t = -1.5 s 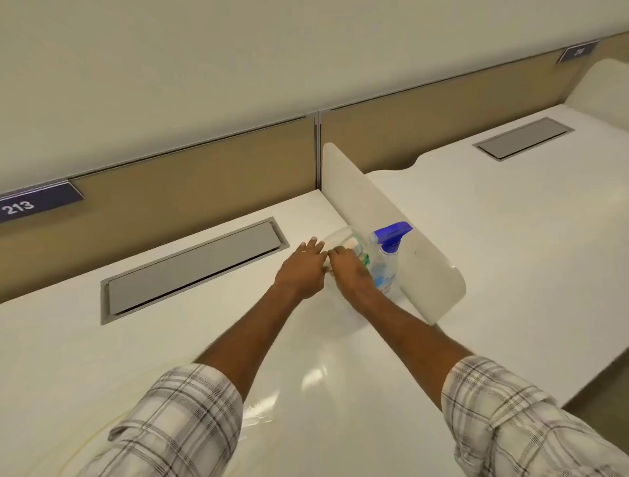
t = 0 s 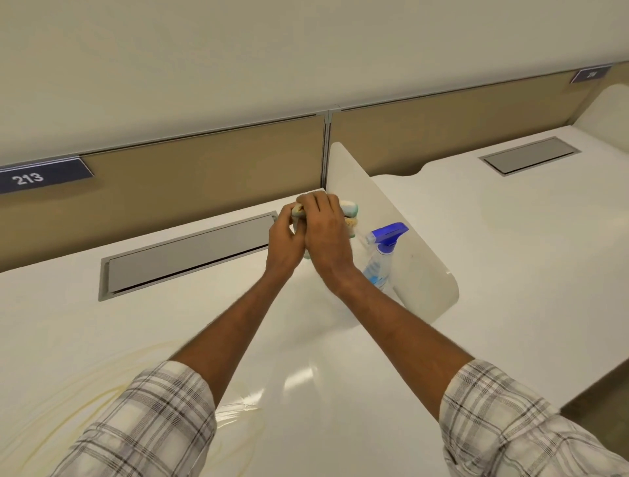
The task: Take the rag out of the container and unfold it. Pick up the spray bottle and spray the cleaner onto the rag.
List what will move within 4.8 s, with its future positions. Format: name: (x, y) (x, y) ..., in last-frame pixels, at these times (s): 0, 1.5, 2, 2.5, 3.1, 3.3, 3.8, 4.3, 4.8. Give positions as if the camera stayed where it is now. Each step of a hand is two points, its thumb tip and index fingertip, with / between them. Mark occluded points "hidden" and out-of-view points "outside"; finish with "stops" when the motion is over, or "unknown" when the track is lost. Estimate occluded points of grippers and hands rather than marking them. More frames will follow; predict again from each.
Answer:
striped cleaning rag: (344, 216) (189, 343) (186, 384) (188, 333) (182, 341) (174, 344) (134, 302) (112, 317) (125, 315)
spray bottle with blue trigger head: (380, 260) (380, 260) (380, 260) (380, 260) (373, 253) (393, 240) (288, 402) (244, 445) (242, 426)
left hand: (305, 220)/(307, 214) (167, 311)/(204, 287) (175, 330)/(198, 307) (174, 293)/(188, 287) (168, 292)/(179, 285) (160, 287)/(170, 280) (106, 258)/(141, 232) (72, 239)/(117, 217) (96, 245)/(138, 223)
right hand: (302, 216)/(304, 199) (214, 283)/(219, 282) (283, 295)/(294, 281) (384, 271)/(410, 236) (368, 240)/(375, 223) (384, 213)/(390, 189) (214, 363)/(232, 357) (163, 438)/(194, 427) (153, 434)/(198, 413)

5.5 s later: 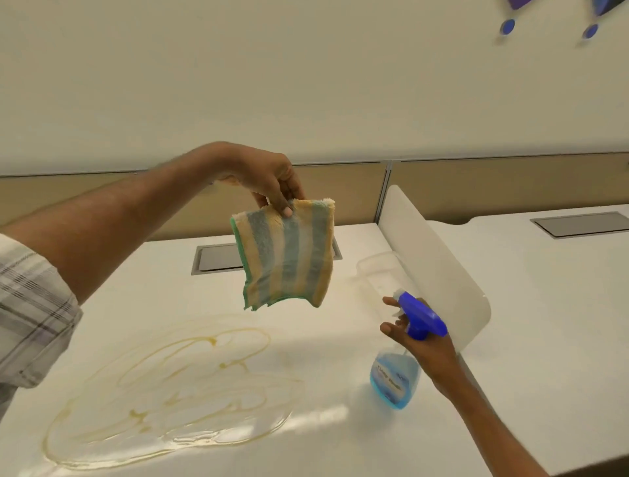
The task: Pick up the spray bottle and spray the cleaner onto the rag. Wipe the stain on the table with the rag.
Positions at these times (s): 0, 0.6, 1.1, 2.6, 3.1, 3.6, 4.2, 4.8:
striped cleaning rag: (285, 254) (292, 278) (294, 289) hidden (239, 427) (269, 434) (254, 364) (256, 327)
spray bottle with blue trigger head: (403, 354) (416, 351) (427, 360) stops
left hand: (288, 214)/(304, 208) (292, 243)/(305, 239) (296, 255)/(309, 248) (110, 369)/(119, 351) (17, 452)/(25, 430) (10, 447)/(22, 430) (12, 444)/(27, 416) (15, 445)/(29, 416)
right hand: (384, 328)/(388, 303) (420, 340)/(415, 326) (443, 323)/(423, 297) unknown

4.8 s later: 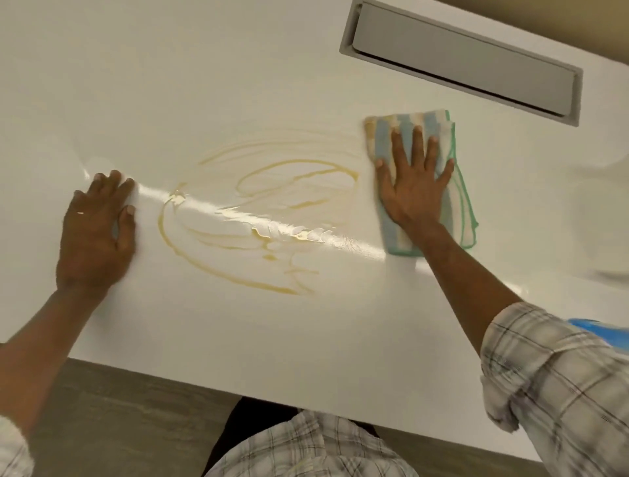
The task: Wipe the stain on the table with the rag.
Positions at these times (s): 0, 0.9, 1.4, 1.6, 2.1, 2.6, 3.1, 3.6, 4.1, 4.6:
striped cleaning rag: (420, 183) (283, 306) (222, 187) (260, 141) (373, 296) (438, 166) (273, 279) (434, 189) (212, 174) (270, 318)
left hand: (125, 208)/(134, 179) (126, 208)/(129, 177) (127, 204)/(125, 173) (141, 210)/(126, 175) (134, 209)/(127, 176) (132, 209)/(131, 174) (131, 206)/(138, 172) (128, 211)/(132, 180) (119, 202)/(104, 161) (127, 205)/(127, 174)
right hand: (385, 163)/(401, 135) (250, 329)/(233, 291) (178, 202)/(166, 169) (218, 133)/(225, 102) (344, 291)/(352, 254) (414, 146)/(440, 126) (239, 286)/(242, 247) (409, 166)/(431, 145) (170, 179)/(175, 143) (239, 337)/(227, 298)

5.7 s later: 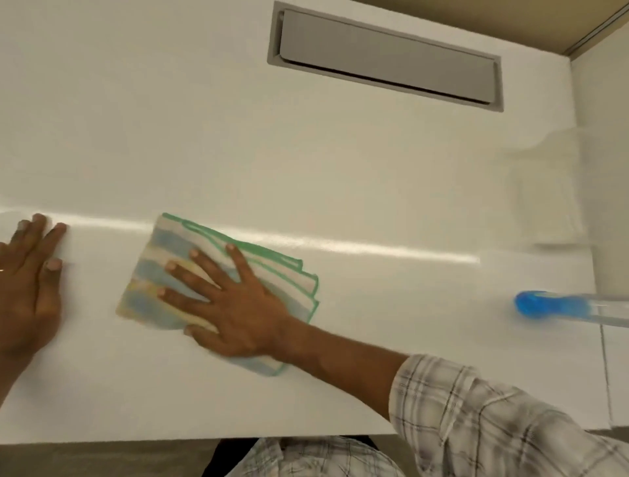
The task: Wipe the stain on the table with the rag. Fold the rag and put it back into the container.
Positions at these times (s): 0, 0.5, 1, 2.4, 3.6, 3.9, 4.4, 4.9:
striped cleaning rag: (222, 290) (446, 211) (368, 309) (234, 337) (432, 368) (476, 340) (374, 306) (533, 264)
right hand: (200, 313)/(181, 276) (424, 201)/(434, 175) (327, 302)/(348, 262) (283, 319)/(276, 292) (541, 316)/(493, 310) (500, 344)/(523, 287) (428, 404)/(465, 322) (607, 272)/(591, 273)

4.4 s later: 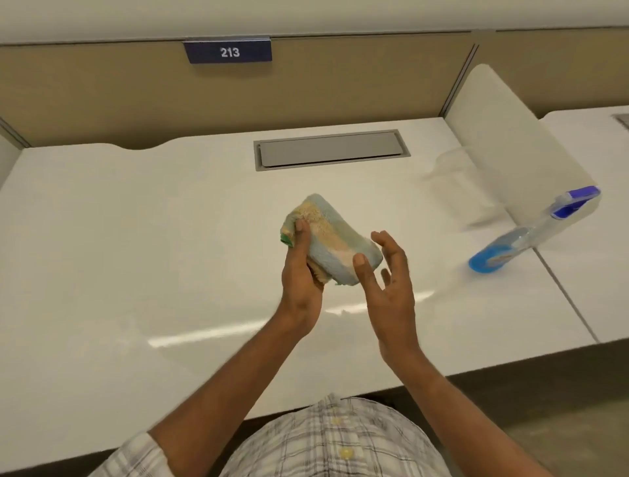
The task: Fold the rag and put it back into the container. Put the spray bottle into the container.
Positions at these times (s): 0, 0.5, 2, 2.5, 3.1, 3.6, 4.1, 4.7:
striped cleaning rag: (329, 240) (418, 212) (482, 171) (482, 168) (486, 166) (494, 162) stops
spray bottle with blue trigger head: (526, 235) (526, 235) (526, 235) (526, 235) (526, 235) (526, 235) (522, 237) (553, 155)
left hand: (301, 224)/(317, 219) (397, 222)/(388, 208) (470, 172)/(461, 158) (471, 172)/(468, 154) (471, 174)/(463, 170) (470, 181)/(471, 172) (511, 260)/(497, 237) (528, 179)/(519, 163)
right hand: (356, 258)/(371, 231) (447, 201)/(453, 209) (486, 176)/(501, 174) (479, 177)/(491, 175) (484, 174)/(498, 174) (459, 235)/(466, 220) (542, 257)/(546, 245) (561, 179)/(567, 167)

